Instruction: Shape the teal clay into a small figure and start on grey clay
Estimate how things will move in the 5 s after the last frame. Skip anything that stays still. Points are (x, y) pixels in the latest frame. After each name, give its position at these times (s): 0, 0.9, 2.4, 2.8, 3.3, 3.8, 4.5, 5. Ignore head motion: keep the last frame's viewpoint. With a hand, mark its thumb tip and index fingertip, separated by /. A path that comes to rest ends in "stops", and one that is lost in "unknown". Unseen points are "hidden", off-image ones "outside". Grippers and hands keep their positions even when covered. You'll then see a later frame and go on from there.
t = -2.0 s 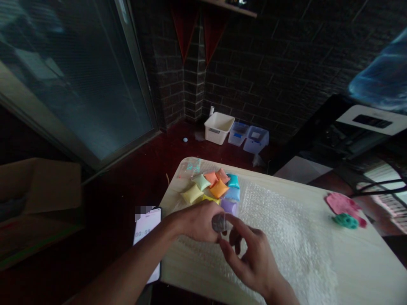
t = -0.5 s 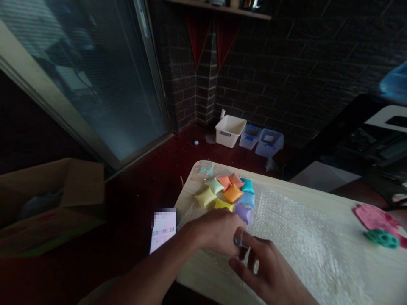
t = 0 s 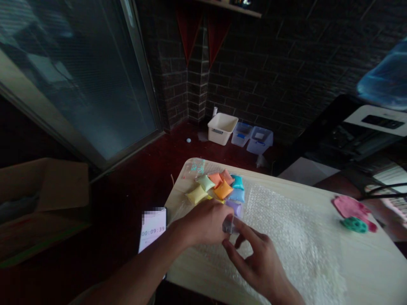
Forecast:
left hand: (227, 233)/(226, 229) (229, 227)/(233, 220) (237, 220)/(238, 209) (238, 219)/(240, 210) (237, 229)/(238, 215) (234, 237)/(234, 232) (225, 225)/(230, 224) (226, 213)/(230, 216)
right hand: (229, 241)/(228, 219) (231, 234)/(231, 218) (253, 221)/(237, 212) (235, 227)/(232, 219) (231, 229)/(230, 235) (234, 237)/(231, 228) (227, 239)/(222, 228) (227, 236)/(225, 217)

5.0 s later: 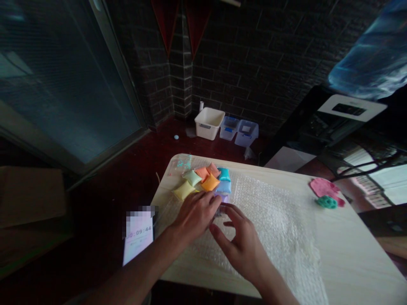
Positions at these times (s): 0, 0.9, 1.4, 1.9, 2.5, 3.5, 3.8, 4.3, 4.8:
grey clay in clear plastic packet: (218, 213) (215, 218) (215, 214) (215, 215) (219, 218) (225, 244) (239, 245) (234, 238) (231, 240)
left hand: (213, 205)/(217, 207) (215, 220)/(217, 212) (214, 207)/(217, 205) (216, 202)/(217, 202) (218, 201)/(219, 200) (226, 237)/(226, 221) (241, 249)/(244, 222) (237, 245)/(235, 244) (232, 249)/(235, 242)
right hand: (213, 226)/(210, 209) (212, 229)/(212, 213) (222, 218)/(217, 210) (218, 224)/(216, 204) (226, 221)/(221, 206) (220, 251)/(212, 234) (242, 251)/(233, 247) (242, 243)/(236, 239) (235, 261)/(228, 245)

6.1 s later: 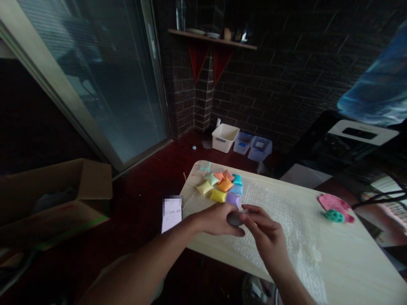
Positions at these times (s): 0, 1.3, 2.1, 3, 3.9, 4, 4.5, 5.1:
grey clay in clear plastic packet: (235, 219) (223, 221) (225, 211) (228, 210) (233, 209) stops
left hand: (245, 238)/(241, 226) (220, 236)/(221, 234) (233, 198)/(232, 217) (224, 199)/(224, 208) (241, 216)/(237, 205) (244, 218)/(237, 210) (239, 220)/(233, 211) (238, 217)/(232, 204)
right hand: (241, 217)/(238, 217) (226, 223)/(225, 223) (232, 218)/(231, 211) (229, 216)/(228, 211) (240, 209)/(237, 210) (241, 208)/(238, 211) (234, 218)/(228, 206) (238, 213)/(235, 204)

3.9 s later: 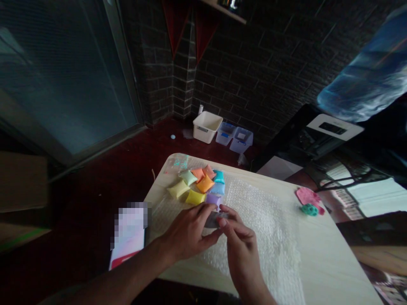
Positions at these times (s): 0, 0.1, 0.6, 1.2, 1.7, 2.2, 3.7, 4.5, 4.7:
grey clay in clear plastic packet: (214, 220) (213, 222) (213, 224) (212, 220) (215, 223) (213, 225) (207, 222) (200, 222) (200, 216)
left hand: (223, 229)/(219, 213) (226, 231)/(218, 218) (221, 238)/(213, 221) (219, 231)/(212, 212) (218, 232)/(212, 217) (216, 231)/(213, 216) (201, 226)/(203, 220) (201, 228)/(198, 226) (199, 226)/(197, 220)
right hand: (222, 221)/(219, 223) (223, 221)/(219, 224) (215, 238)/(207, 219) (219, 228)/(216, 215) (214, 230)/(217, 218) (217, 223)/(213, 218) (201, 228)/(208, 235) (201, 226)/(200, 229) (221, 214)/(217, 218)

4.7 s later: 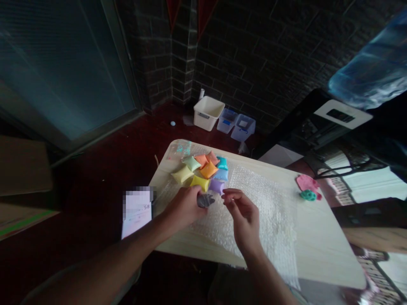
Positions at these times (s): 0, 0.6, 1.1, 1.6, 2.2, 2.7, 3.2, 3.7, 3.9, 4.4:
grey clay in clear plastic packet: (205, 200) (208, 203) (212, 197) (209, 197) (204, 196) (201, 194) (214, 196) (212, 196) (212, 199) (211, 200)
left hand: (204, 208)/(202, 203) (210, 212)/(207, 204) (208, 180)/(207, 191) (207, 180)/(207, 189) (203, 180)/(204, 187) (199, 177)/(199, 187) (206, 188)/(208, 195) (202, 183)/(206, 191) stops
right hand: (227, 198)/(223, 202) (220, 205)/(218, 207) (224, 198)/(218, 196) (220, 213)/(214, 201) (214, 227)/(208, 203) (209, 225)/(206, 195) (212, 206)/(213, 205) (212, 211)/(212, 206) (209, 212)/(210, 210) (207, 220)/(207, 208)

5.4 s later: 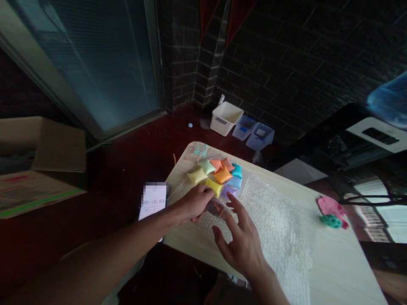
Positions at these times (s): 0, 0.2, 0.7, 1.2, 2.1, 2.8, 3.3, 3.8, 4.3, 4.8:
grey clay in clear plastic packet: (214, 208) (217, 206) (224, 208) (227, 209) (226, 213) (225, 214) (224, 211) (223, 207) (222, 206) (226, 211)
left hand: (215, 191)/(214, 200) (216, 187)/(213, 200) (219, 190)/(218, 202) (221, 193)/(220, 203) (219, 196)/(222, 205) (222, 196)/(223, 207) (217, 191)/(220, 202) (216, 188)/(217, 201) (216, 187)/(215, 199) (215, 191)/(219, 201)
right hand: (218, 229)/(215, 205) (219, 224)/(220, 201) (223, 219)/(227, 203) (224, 218)/(231, 205) (246, 216)/(234, 210) (230, 224)/(230, 215) (232, 217)/(226, 220) (222, 224)/(222, 223) (227, 221)/(225, 226) (242, 216)/(236, 220)

